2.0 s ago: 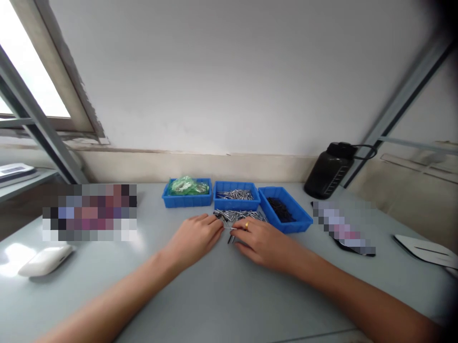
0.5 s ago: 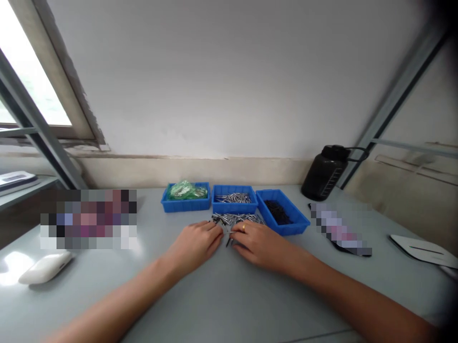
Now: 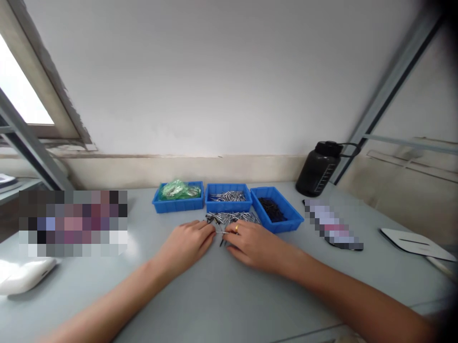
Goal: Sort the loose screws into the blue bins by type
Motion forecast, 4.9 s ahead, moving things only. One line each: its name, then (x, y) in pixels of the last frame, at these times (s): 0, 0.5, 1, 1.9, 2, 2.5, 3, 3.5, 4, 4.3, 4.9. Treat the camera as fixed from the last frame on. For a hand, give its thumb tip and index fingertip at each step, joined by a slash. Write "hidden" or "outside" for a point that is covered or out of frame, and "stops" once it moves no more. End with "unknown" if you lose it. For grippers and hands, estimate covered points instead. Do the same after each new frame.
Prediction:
left hand: (213, 234)/(212, 238) (213, 234)/(212, 237) (215, 232)/(218, 234) (217, 235)/(221, 236) (218, 235)/(223, 235) (215, 231)/(218, 231) (217, 235)/(218, 237) (216, 234)/(217, 237) (221, 243)/(226, 241) (220, 241)/(227, 239) (220, 239)/(218, 241)
right hand: (229, 248)/(227, 245) (229, 247)/(227, 243) (230, 243)/(224, 238) (229, 238)/(222, 230) (229, 235)/(225, 233) (231, 229)/(231, 231) (232, 231)/(231, 234) (231, 230)/(228, 231) (228, 238)/(233, 244) (227, 239)/(233, 244) (226, 239)/(228, 239)

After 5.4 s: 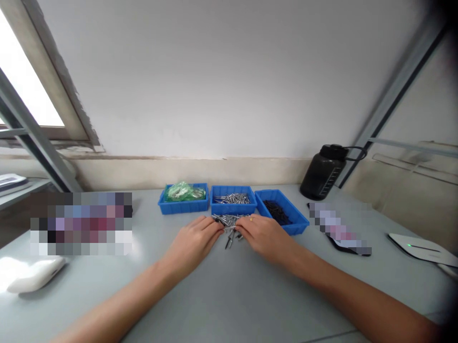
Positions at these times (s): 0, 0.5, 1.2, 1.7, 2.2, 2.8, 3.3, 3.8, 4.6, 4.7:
left hand: (221, 230)/(222, 230) (218, 229)/(220, 230) (219, 229)/(221, 229) (219, 229)/(220, 230) (219, 228)/(221, 230) (219, 230)/(220, 231) (217, 228)/(219, 226) (218, 231)/(219, 226) (218, 236)/(217, 239) (219, 236)/(217, 239)
right hand: (238, 227)/(237, 230) (235, 239)/(232, 236) (235, 240)/(231, 239) (237, 240)/(231, 239) (237, 242)/(231, 241) (237, 237)/(231, 234) (236, 241)/(230, 239) (246, 217)/(242, 204) (244, 238)/(238, 242) (244, 236)/(237, 239)

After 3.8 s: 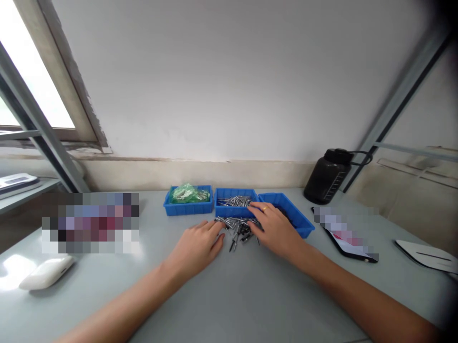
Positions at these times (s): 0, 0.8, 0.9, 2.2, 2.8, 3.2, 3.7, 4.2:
silver screw: hidden hidden hidden hidden hidden (255, 245) (240, 228) (236, 236)
left hand: (222, 232)/(224, 228) (222, 238)/(221, 241) (223, 237)/(221, 240) (231, 246)/(226, 250) (228, 236)/(227, 238) (228, 237)/(225, 242) (225, 231)/(226, 233) (232, 237)/(233, 240)
right hand: (250, 219)/(247, 206) (248, 240)/(242, 244) (248, 239)/(241, 241) (243, 249)/(231, 250) (240, 236)/(239, 239) (243, 238)/(238, 236) (240, 234)/(239, 234) (238, 241)/(235, 236)

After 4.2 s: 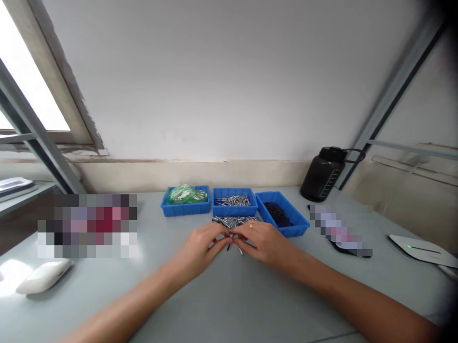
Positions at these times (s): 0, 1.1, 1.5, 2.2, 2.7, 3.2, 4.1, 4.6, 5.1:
left hand: (229, 237)/(230, 239) (224, 232)/(226, 234) (223, 231)/(225, 232) (222, 234)/(223, 237) (221, 230)/(222, 231) (223, 234)/(227, 232) (220, 235)/(223, 223) (220, 238)/(219, 240) (228, 247)/(225, 248)
right hand: (235, 240)/(232, 235) (237, 237)/(238, 240) (239, 234)/(238, 237) (240, 232)/(237, 233) (236, 239)/(234, 238) (237, 245)/(234, 247) (245, 221)/(241, 208) (239, 248)/(235, 249) (241, 246)/(238, 249)

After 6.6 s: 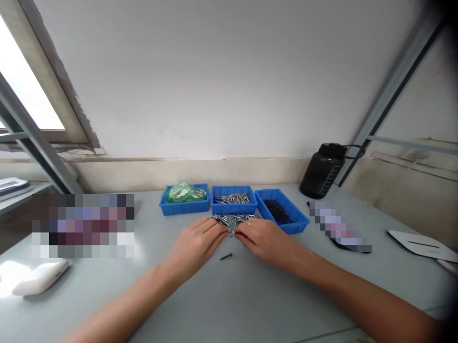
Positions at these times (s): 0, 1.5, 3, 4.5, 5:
silver screw: hidden (242, 237) (250, 242) stops

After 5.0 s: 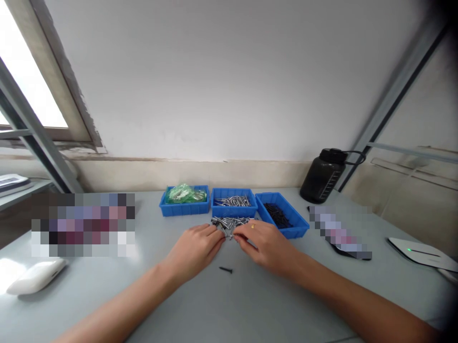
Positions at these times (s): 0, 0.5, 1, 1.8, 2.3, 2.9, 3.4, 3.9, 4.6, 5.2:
silver screw: (251, 244) (251, 244) (252, 244) (252, 236) (252, 238) hidden hidden hidden hidden (251, 234)
left hand: (223, 239)/(220, 243) (224, 238)/(221, 243) (223, 238)/(221, 243) (223, 237)/(222, 240) (222, 235)/(222, 238) (222, 236)/(223, 236) (224, 240)/(223, 246) (224, 230)/(227, 233) (227, 237)/(229, 240) (222, 229)/(225, 233)
right hand: (239, 239)/(234, 237) (238, 239)/(234, 237) (238, 239)/(234, 237) (240, 231)/(237, 231) (240, 232)/(236, 232) (239, 233)/(236, 234) (239, 239)/(234, 238) (238, 233)/(237, 234) (237, 238)/(233, 236) (239, 233)/(236, 226)

